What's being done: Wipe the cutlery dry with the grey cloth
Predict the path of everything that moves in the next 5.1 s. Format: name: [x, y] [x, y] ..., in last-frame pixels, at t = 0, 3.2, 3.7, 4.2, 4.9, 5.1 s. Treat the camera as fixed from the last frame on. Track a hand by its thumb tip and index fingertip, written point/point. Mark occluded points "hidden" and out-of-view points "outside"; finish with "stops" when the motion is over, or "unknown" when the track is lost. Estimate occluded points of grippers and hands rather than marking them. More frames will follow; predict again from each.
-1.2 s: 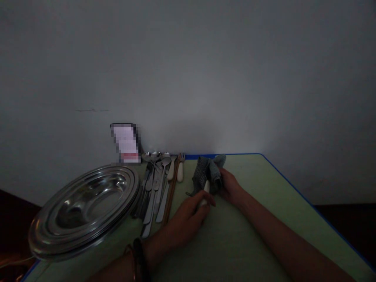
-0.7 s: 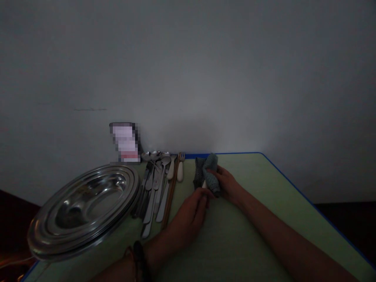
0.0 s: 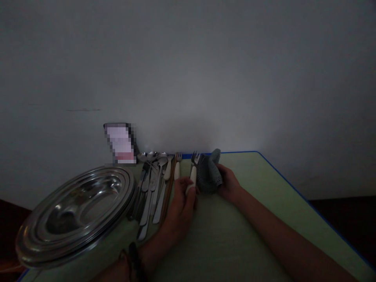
grey cloth: [209, 172] [205, 180] [209, 182] [212, 184] [207, 172] [209, 172]
small fork with white handle: [193, 172] hidden [190, 173] [193, 174] [198, 176] [200, 177]
right hand: [211, 165]/[205, 162] [207, 191]/[204, 189] unknown

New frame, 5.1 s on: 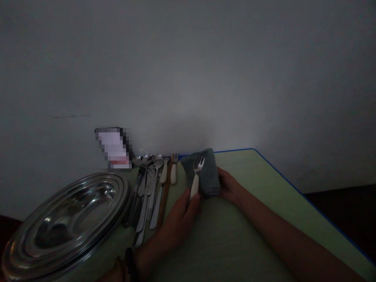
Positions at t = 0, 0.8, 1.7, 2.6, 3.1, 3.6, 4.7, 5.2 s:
grey cloth: [205, 172] [200, 177] [200, 167] [203, 172] [208, 171] hidden [200, 176] [200, 199]
small fork with white handle: [196, 179] [199, 189] [188, 174] [204, 186] [199, 180] [201, 179] [197, 179] hidden
left hand: [199, 195]/[203, 200] [204, 198]/[207, 204] [190, 189]/[191, 179] [205, 209]/[211, 200] [206, 208]/[211, 200] [203, 201]/[206, 192] [202, 194]/[200, 197] [184, 185]/[186, 188]
right hand: [207, 169]/[203, 169] [201, 173]/[200, 170] [210, 160]/[203, 162] [202, 166]/[196, 166] [208, 161]/[196, 163] unknown

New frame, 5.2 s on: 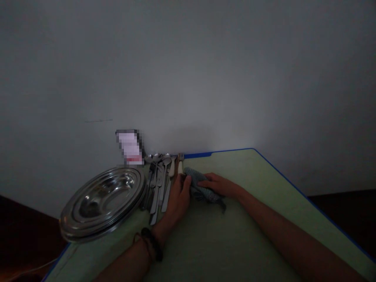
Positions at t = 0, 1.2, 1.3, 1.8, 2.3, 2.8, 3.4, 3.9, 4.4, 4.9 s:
grey cloth: [203, 188] [221, 171] [221, 174] [223, 198] [227, 202] [233, 193] [221, 199] [221, 196] [214, 165] [208, 172]
small fork with white handle: hidden [208, 176] [207, 178] [205, 189] [201, 191] [205, 184] [196, 182] [189, 177] [192, 176] [202, 176]
left hand: [189, 176]/[191, 179] [196, 178]/[198, 188] [197, 179]/[197, 190] [199, 183]/[201, 196] [202, 185]/[203, 197] [197, 180]/[198, 192] [199, 180]/[201, 182] [197, 177]/[198, 179] [194, 178]/[202, 187] [204, 184]/[208, 188]
right hand: [197, 185]/[197, 189] [223, 160]/[211, 164] [222, 160]/[210, 166] [214, 178]/[209, 188] [206, 194]/[213, 203] [223, 184]/[219, 192] [205, 186]/[201, 196] [212, 184]/[206, 190] [223, 158]/[213, 157] [214, 171]/[209, 167]

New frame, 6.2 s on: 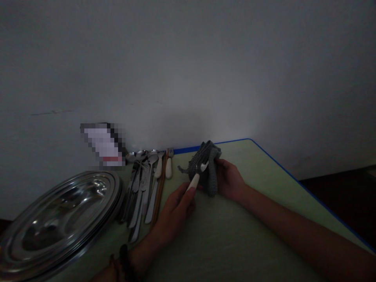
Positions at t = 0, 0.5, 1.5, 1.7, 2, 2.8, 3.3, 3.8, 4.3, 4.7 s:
grey cloth: [206, 166] [204, 171] [205, 169] [205, 169] [209, 170] [198, 174] [202, 172] [203, 169] [204, 165] [205, 164]
small fork with white handle: [196, 178] [200, 184] [198, 179] [197, 179] [197, 175] [197, 180] [202, 179] [201, 177] [201, 174] [202, 172]
left hand: [195, 187]/[200, 191] [202, 193]/[205, 201] [199, 189]/[200, 200] [199, 190]/[200, 199] [196, 187]/[201, 194] [199, 190]/[202, 191] [201, 197]/[204, 194] [201, 192]/[200, 209] [197, 189]/[196, 190] [195, 187]/[191, 189]
right hand: [213, 160]/[206, 159] [203, 169]/[201, 167] [209, 161]/[204, 162] [210, 157]/[204, 160] [219, 158]/[208, 154] [205, 168]/[201, 164] [206, 163]/[204, 162] [207, 162]/[203, 163] [209, 158]/[205, 159] [211, 158]/[208, 158]

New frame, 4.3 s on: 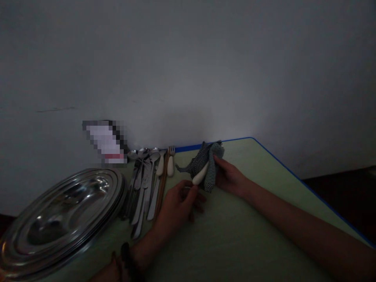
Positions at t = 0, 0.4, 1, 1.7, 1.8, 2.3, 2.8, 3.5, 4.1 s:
left hand: [200, 186]/[198, 188] [197, 184]/[193, 186] [199, 187]/[195, 188] [206, 192]/[200, 193] [207, 193]/[201, 193] [205, 194]/[202, 195] [206, 195]/[205, 199] [207, 195]/[206, 196] [202, 191]/[201, 186]

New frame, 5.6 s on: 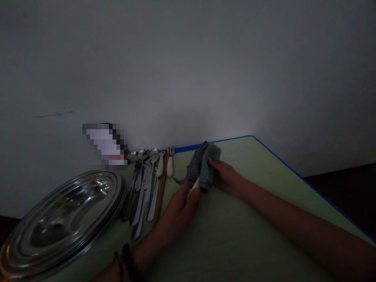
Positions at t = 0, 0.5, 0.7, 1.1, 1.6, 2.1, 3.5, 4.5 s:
grey cloth: [203, 164] [209, 157] [206, 162] [203, 164] [195, 159] [182, 133] [187, 141] [186, 138]
small fork with white handle: [197, 182] [194, 174] [194, 173] [198, 183] [188, 174] [157, 148] [155, 147] [163, 145]
left hand: [199, 189]/[202, 192] [191, 184]/[195, 190] [194, 185]/[197, 189] [201, 191]/[204, 191] [190, 176]/[190, 173] [148, 159]/[155, 162] [154, 150]/[151, 160] [164, 146]/[168, 149]
right hand: [207, 158]/[203, 159] [216, 151]/[207, 151] [211, 157]/[205, 156] [205, 163]/[199, 165] [196, 154]/[191, 159] [183, 141]/[181, 135] [191, 144]/[183, 141] [183, 132]/[180, 135]

